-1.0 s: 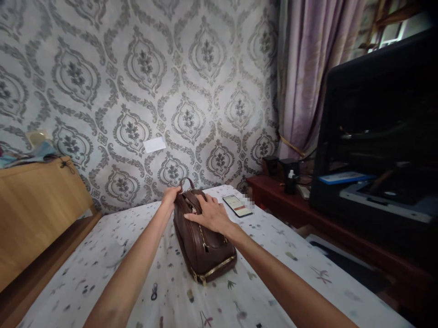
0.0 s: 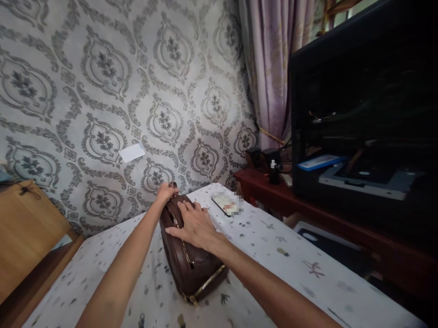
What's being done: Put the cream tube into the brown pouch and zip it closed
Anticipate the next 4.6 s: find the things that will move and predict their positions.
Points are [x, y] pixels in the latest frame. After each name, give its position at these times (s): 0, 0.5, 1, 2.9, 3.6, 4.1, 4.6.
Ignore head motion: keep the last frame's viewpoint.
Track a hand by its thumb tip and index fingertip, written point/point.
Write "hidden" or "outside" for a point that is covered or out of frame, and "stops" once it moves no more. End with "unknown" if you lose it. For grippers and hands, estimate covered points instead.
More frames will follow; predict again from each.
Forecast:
left hand: [175, 181]/[174, 182] [179, 184]/[177, 189] [170, 195]/[166, 197] [180, 184]/[178, 190] [177, 193]/[176, 195] [168, 201]/[169, 198] [165, 207]/[166, 205]
right hand: [167, 229]/[178, 205] [167, 228]/[178, 208] [168, 228]/[173, 203] [172, 230]/[174, 211] [179, 233]/[183, 207] [177, 229]/[181, 209] [179, 226]/[181, 209]

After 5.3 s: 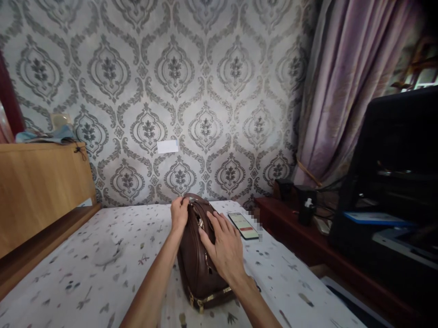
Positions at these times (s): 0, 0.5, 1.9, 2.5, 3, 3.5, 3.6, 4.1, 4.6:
brown leather pouch with gold zippers: [205, 251] [204, 251] [217, 254] [217, 255] [216, 256] [211, 254] stops
left hand: [189, 197]/[188, 205] [191, 197]/[191, 204] [212, 225]/[218, 219] [212, 225]/[219, 219] [208, 222]/[209, 213] [195, 201]/[193, 204] [194, 199]/[191, 204] [193, 198]/[188, 200] [189, 214]/[191, 210]
right hand: [203, 227]/[207, 213] [203, 227]/[207, 213] [215, 194]/[211, 199] [215, 193]/[212, 200] [211, 212]/[207, 201] [209, 213]/[207, 199] [209, 212]/[207, 200] [208, 213]/[206, 201] [200, 220]/[208, 200]

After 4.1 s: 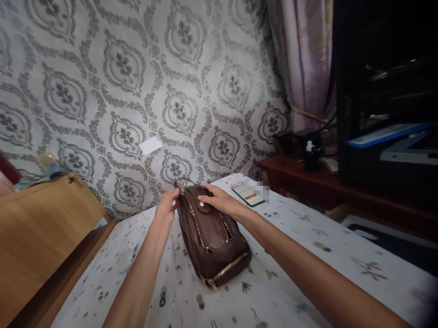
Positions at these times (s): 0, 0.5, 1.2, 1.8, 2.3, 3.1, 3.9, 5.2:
left hand: [181, 188]/[179, 191] [180, 204]/[181, 199] [181, 212]/[191, 197] [178, 204]/[191, 197] [180, 208]/[188, 201] [182, 204]/[186, 210] [182, 214]/[193, 203] unknown
right hand: [198, 197]/[196, 185] [190, 205]/[197, 184] [193, 200]/[197, 182] [193, 197]/[198, 180] [193, 196]/[200, 179] [194, 197]/[196, 181] [193, 198]/[196, 183] [192, 201]/[194, 186]

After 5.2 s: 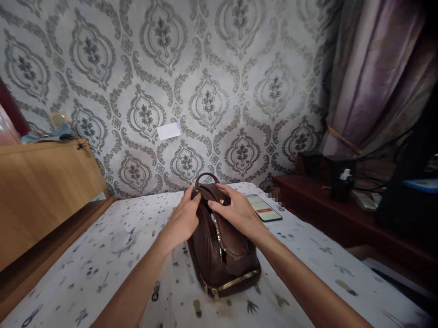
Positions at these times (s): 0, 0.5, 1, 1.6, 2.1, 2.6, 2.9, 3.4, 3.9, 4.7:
right hand: [210, 201]/[213, 184] [208, 208]/[203, 198] [208, 208]/[203, 199] [211, 201]/[205, 202] [211, 201]/[204, 200] [210, 200]/[206, 198] [221, 195]/[212, 184] [224, 185]/[219, 186] [246, 242]/[233, 222] [242, 260]/[233, 231]

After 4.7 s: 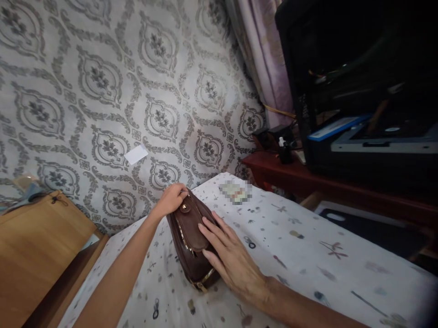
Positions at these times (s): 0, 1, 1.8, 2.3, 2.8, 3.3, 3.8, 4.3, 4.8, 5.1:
brown leather pouch with gold zippers: [196, 238] [197, 241] [192, 239] [190, 239] stops
left hand: [186, 192]/[187, 195] [188, 199]/[190, 202] [167, 206]/[167, 211] [171, 206]/[172, 211] [172, 206]/[173, 214] [172, 209]/[173, 216] [170, 210]/[171, 216] [173, 216]/[173, 222] [176, 223]/[176, 231] [176, 220]/[175, 225]
right hand: [209, 247]/[197, 226] [210, 248]/[195, 231] [201, 248]/[185, 227] [198, 243]/[182, 236] [197, 244]/[182, 237] [190, 248]/[179, 234] [184, 247]/[172, 235] [187, 246]/[170, 235] [189, 247]/[180, 236] [197, 249]/[186, 230]

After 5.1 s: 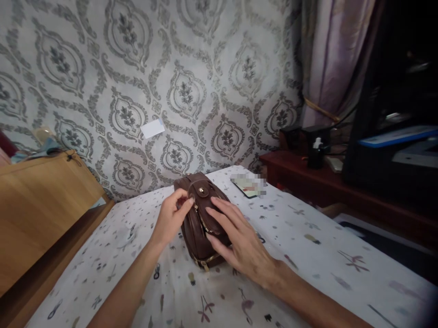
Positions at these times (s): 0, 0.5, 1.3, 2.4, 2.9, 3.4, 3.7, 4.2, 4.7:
left hand: [194, 198]/[192, 203] [215, 183]/[210, 189] [211, 181]/[207, 186] [215, 187]/[212, 192] [218, 190]/[213, 194] [222, 234]/[228, 227] [217, 229]/[223, 214] [220, 229]/[225, 214] [221, 228]/[225, 222]
right hand: [213, 230]/[205, 210] [224, 232]/[209, 216] [223, 231]/[209, 218] [224, 223]/[227, 195] [231, 216]/[226, 191] [219, 191]/[209, 191] [215, 180]/[211, 187] [216, 178]/[209, 176] [209, 190]/[200, 184]

